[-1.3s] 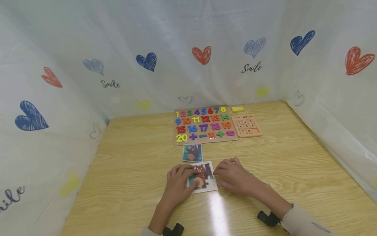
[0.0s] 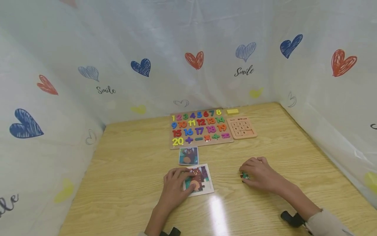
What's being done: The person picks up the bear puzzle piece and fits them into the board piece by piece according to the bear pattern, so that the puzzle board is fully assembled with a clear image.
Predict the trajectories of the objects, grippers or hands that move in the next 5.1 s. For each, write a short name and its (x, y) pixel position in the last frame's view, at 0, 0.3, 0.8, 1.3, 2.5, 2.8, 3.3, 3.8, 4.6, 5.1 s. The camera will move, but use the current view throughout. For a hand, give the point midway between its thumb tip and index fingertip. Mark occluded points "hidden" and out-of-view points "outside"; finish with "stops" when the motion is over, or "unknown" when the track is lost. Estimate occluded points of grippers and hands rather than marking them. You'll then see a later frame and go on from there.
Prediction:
teal and brown jigsaw piece: (244, 176) (244, 177) (244, 178) (240, 176) (229, 177) (226, 177) (223, 178) (220, 180) (213, 183) (209, 184)
right hand: (240, 177) (243, 179) (244, 180) (239, 179) (228, 178) (226, 179) (223, 180) (220, 182) (212, 185) (209, 186)

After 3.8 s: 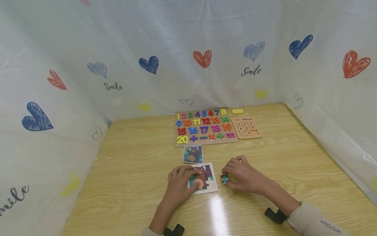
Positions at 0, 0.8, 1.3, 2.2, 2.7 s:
teal and brown jigsaw piece: (225, 179) (217, 182) (213, 183) (210, 184) (208, 185)
right hand: (224, 182) (217, 184) (213, 185) (209, 187) (210, 188)

